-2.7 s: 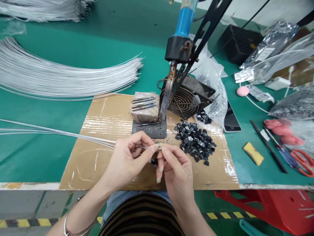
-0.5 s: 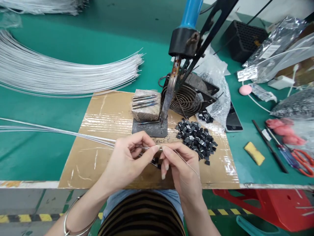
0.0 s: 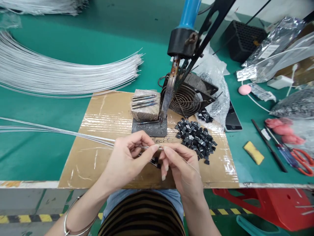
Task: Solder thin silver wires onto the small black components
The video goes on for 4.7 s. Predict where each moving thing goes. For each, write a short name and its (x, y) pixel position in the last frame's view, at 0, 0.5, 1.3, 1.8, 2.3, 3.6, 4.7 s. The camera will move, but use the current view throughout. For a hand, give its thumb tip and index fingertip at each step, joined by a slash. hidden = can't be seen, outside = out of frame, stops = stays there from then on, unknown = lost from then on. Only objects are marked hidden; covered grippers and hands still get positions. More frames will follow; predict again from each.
piece of solder wire: (184, 161) (184, 162) (183, 162) (183, 161) (186, 159) (186, 160) (184, 167)

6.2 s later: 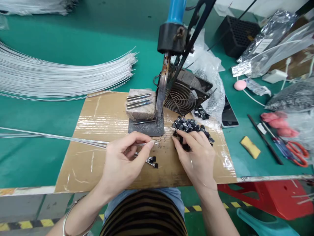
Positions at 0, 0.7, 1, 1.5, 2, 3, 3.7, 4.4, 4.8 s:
pair of thin silver wires: (71, 138) (73, 137) (76, 136) (85, 128) (86, 126) (83, 126) (83, 120) (82, 116) (82, 115)
small black component: (175, 134) (169, 143) (168, 142) (159, 139) (158, 138) (159, 133) (158, 125) (158, 121) (158, 121)
piece of solder wire: (193, 168) (195, 160) (192, 157) (186, 152) (184, 151) (177, 144) (182, 147) stops
left hand: (150, 143)/(150, 145) (149, 142)/(149, 145) (150, 142)/(149, 144) (155, 140)/(154, 142) (155, 139)/(154, 143) (153, 133)/(151, 136) (153, 127)/(151, 129) (154, 122)/(152, 123) (152, 122)/(151, 123)
right hand: (177, 137)/(176, 131) (171, 143)/(170, 143) (168, 142)/(170, 140) (164, 136)/(159, 135) (161, 136)/(158, 134) (175, 139)/(175, 126) (168, 133)/(170, 139) (167, 131)/(172, 138) (165, 131)/(171, 138)

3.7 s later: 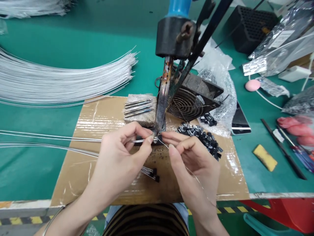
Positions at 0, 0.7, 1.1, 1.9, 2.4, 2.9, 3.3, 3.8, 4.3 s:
pair of thin silver wires: (71, 138) (69, 135) (68, 134) (65, 135) (63, 134) (63, 134) (61, 135) (60, 134) (56, 134)
piece of solder wire: (186, 168) (187, 166) (186, 167) (185, 168) (185, 169) (184, 169) (183, 169) (180, 170) (179, 169)
right hand: (170, 148)/(173, 157) (169, 146)/(175, 157) (167, 147)/(173, 158) (168, 147)/(172, 158) (169, 148)/(173, 159) (167, 149)/(172, 159) (166, 150)/(171, 159) (165, 154)/(169, 160) (165, 152)/(169, 160)

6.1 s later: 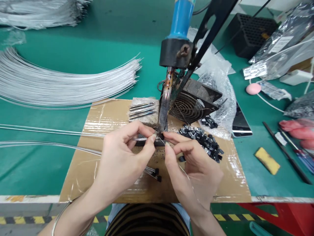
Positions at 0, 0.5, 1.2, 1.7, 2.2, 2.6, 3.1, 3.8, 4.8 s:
pair of thin silver wires: (71, 132) (70, 132) (69, 132) (68, 132) (67, 131) (66, 132) (65, 131) (66, 131) (64, 136)
small black component: (161, 136) (161, 136) (161, 137) (161, 137) (161, 138) (161, 138) (161, 138) (160, 138) (157, 145)
piece of solder wire: (181, 167) (179, 167) (179, 166) (178, 166) (178, 167) (178, 167) (178, 167) (178, 167) (235, 160)
left hand: (155, 138)/(156, 140) (155, 139)/(156, 141) (155, 139)/(156, 141) (155, 139)/(155, 141) (155, 139)/(155, 142) (154, 139)/(154, 142) (155, 139)/(156, 143) (154, 139)/(155, 143) (149, 145)/(149, 149)
right hand: (167, 152)/(170, 157) (166, 151)/(169, 157) (165, 151)/(168, 156) (165, 151)/(167, 155) (166, 151)/(167, 155) (165, 150)/(167, 154) (166, 150)/(165, 153) (166, 149)/(166, 153) (252, 152)/(217, 147)

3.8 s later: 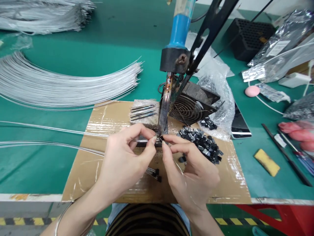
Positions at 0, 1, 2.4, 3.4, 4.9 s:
small black component: (161, 138) (158, 145) (154, 169) stops
piece of solder wire: (178, 167) (233, 161) (238, 170) (199, 191) (201, 182)
pair of thin silver wires: hidden hidden (48, 109) (38, 141) (67, 150)
left hand: (155, 139)/(155, 143) (149, 146)/(150, 150) (112, 99)/(112, 101) (125, 162)/(118, 173) (153, 156)/(146, 162)
right hand: (166, 149)/(167, 153) (250, 153)/(216, 148) (248, 164)/(227, 165) (180, 171)/(170, 181) (183, 153)/(170, 158)

